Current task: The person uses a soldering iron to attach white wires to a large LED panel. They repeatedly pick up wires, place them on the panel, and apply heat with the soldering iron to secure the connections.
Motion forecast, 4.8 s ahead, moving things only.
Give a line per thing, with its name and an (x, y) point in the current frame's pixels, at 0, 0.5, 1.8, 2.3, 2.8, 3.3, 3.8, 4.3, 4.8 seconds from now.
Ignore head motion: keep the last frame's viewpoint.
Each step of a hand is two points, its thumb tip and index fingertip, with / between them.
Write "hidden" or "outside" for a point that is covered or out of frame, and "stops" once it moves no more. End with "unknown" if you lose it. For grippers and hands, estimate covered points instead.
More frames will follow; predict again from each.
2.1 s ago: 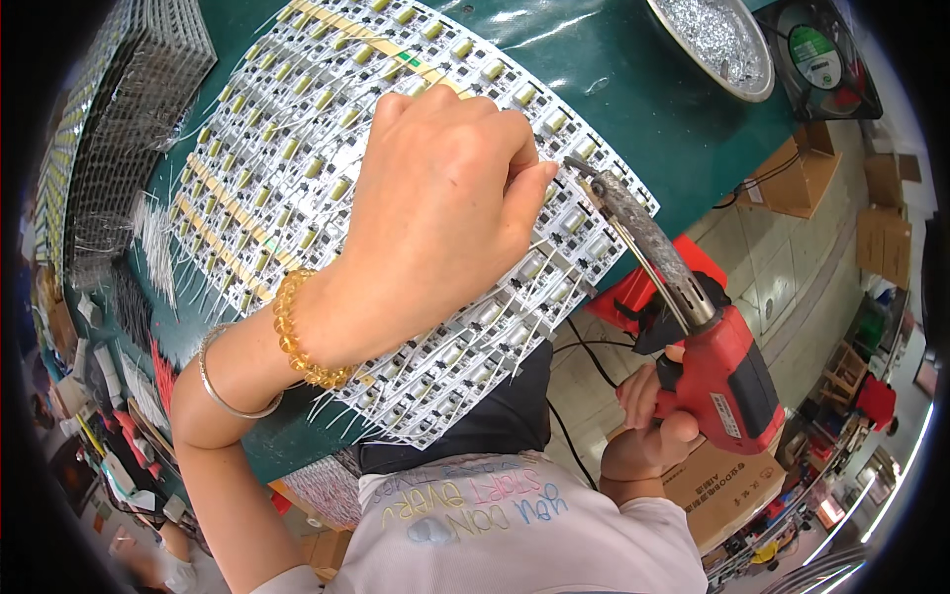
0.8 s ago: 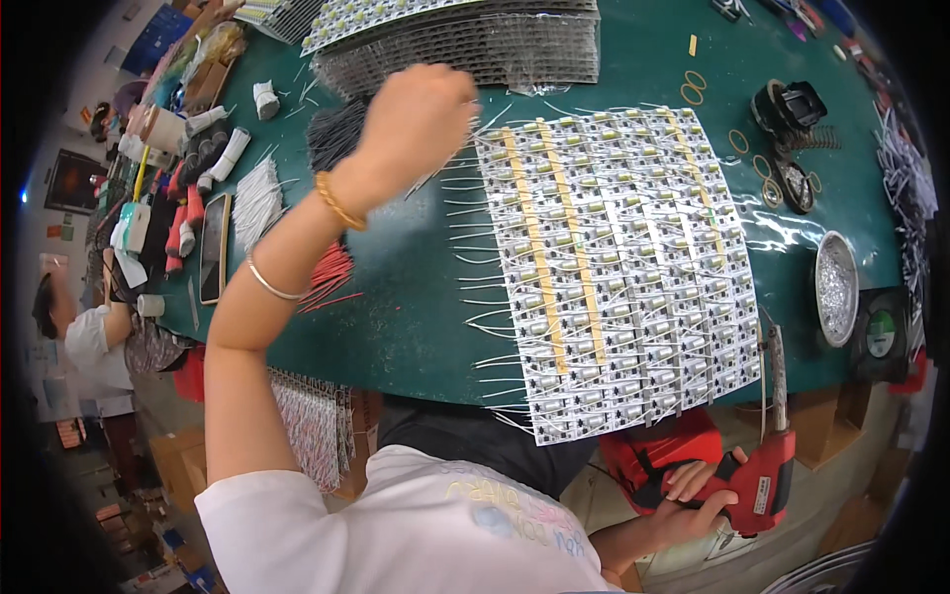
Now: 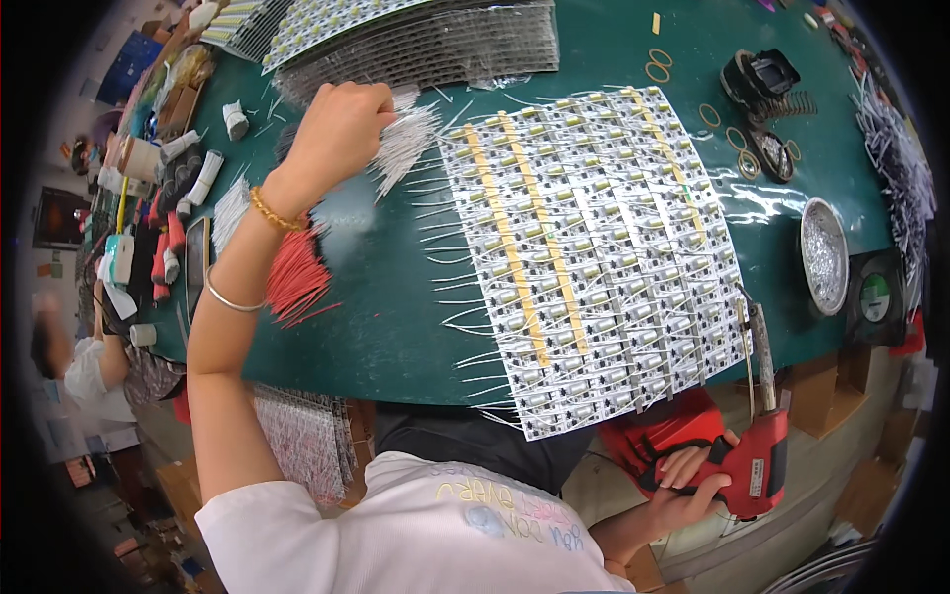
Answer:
red soldering gun: (766, 428) (760, 444) (733, 465) (735, 460) (738, 461) (757, 468) (735, 480) (730, 469) (739, 473)
short white wire: (398, 107) (644, 267) (712, 316) (711, 314) (712, 314) (723, 333) (721, 326) stops
left hand: (389, 115)/(382, 112) (624, 260)/(625, 250) (688, 318)/(691, 313) (690, 318)/(690, 313) (691, 318)/(690, 313) (700, 322)/(700, 322) (710, 329)/(697, 328) stops
right hand: (730, 483)/(733, 429) (725, 500)/(728, 440) (705, 522)/(701, 463) (705, 520)/(699, 465) (706, 521)/(710, 456) (726, 520)/(723, 462) (699, 536)/(705, 478) (696, 530)/(698, 475) (703, 528)/(707, 467)

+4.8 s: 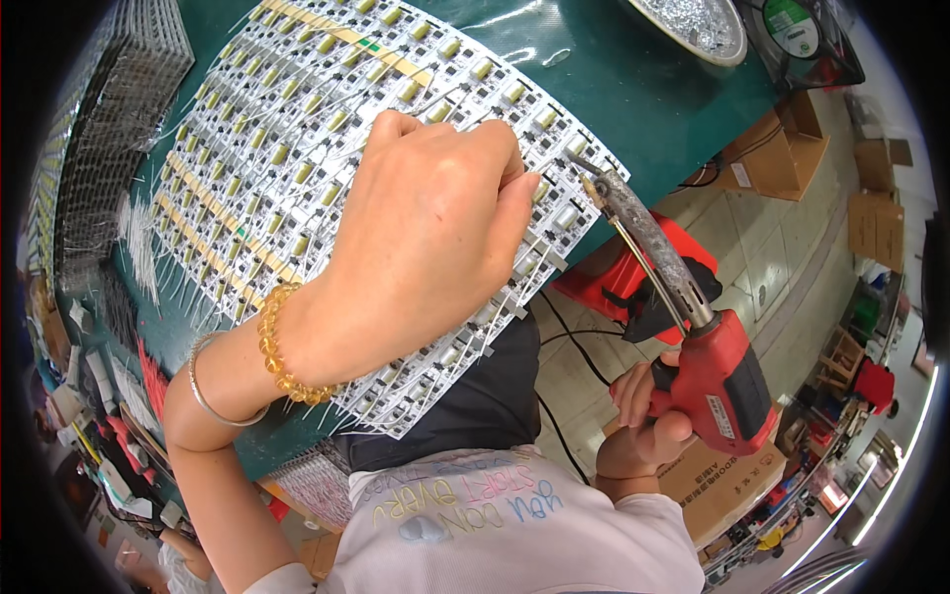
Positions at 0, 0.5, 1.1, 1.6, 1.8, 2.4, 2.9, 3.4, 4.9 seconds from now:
red soldering gun: (708, 339) (730, 342) (704, 343) (703, 349) (697, 346) (701, 348) (700, 345) (730, 347) (709, 358)
short white wire: (542, 169) (549, 176) (555, 182) (554, 182) (556, 182) (556, 183) (555, 183) hidden hidden
left hand: (526, 185)/(500, 198) (543, 210)/(521, 228) (539, 207)/(519, 230) (539, 207)/(519, 230) (538, 207)/(518, 229) (538, 203)/(514, 226) (536, 206)/(514, 224) (507, 216)/(487, 230) (554, 204)/(534, 216)
right hand: (683, 441)/(663, 339) (702, 439)/(678, 341) (687, 443)/(663, 357) (667, 443)/(663, 353) (663, 444)/(664, 345) (676, 445)/(662, 352) (665, 444)/(666, 343) (687, 440)/(690, 344) (691, 452)/(668, 358)

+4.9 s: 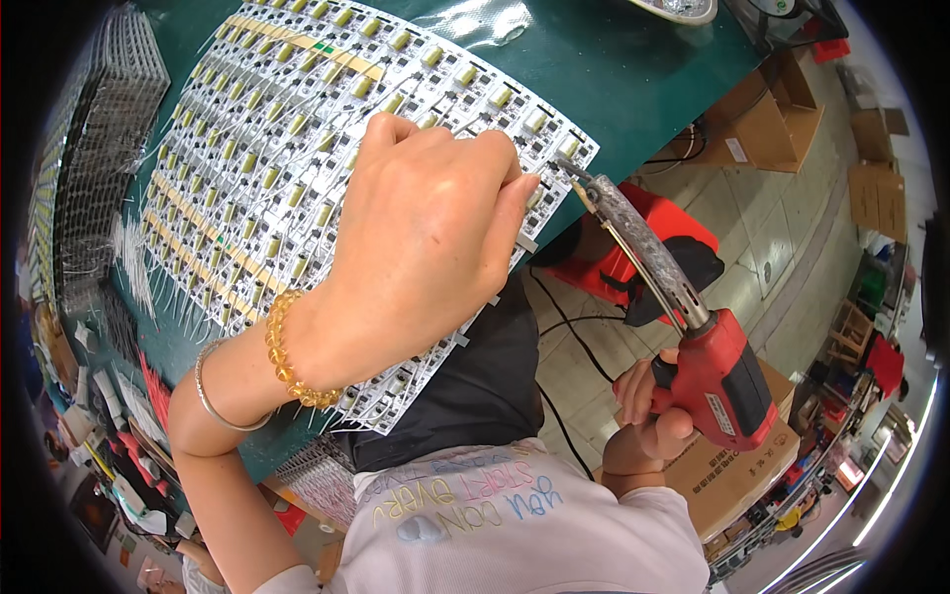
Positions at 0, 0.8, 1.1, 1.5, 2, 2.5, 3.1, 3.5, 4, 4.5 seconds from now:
red soldering gun: (707, 337) (705, 343) (696, 343) (702, 345) (701, 343) (704, 346) (727, 320) (928, 332) outside outside
left hand: (520, 184)/(499, 197) (538, 208)/(513, 229) (536, 207)/(509, 229) (537, 203)/(506, 226) (539, 204)/(508, 226) (538, 203)/(507, 226) (539, 202)/(499, 219) (258, 453)/(240, 463) (406, 439)/(407, 433) (357, 377)/(368, 374)
right hand: (692, 438)/(663, 339) (681, 438)/(662, 345) (678, 443)/(657, 360) (674, 440)/(663, 341) (679, 442)/(657, 360) (683, 435)/(662, 355) (683, 382)/(696, 315) (860, 394)/(900, 308) unknown

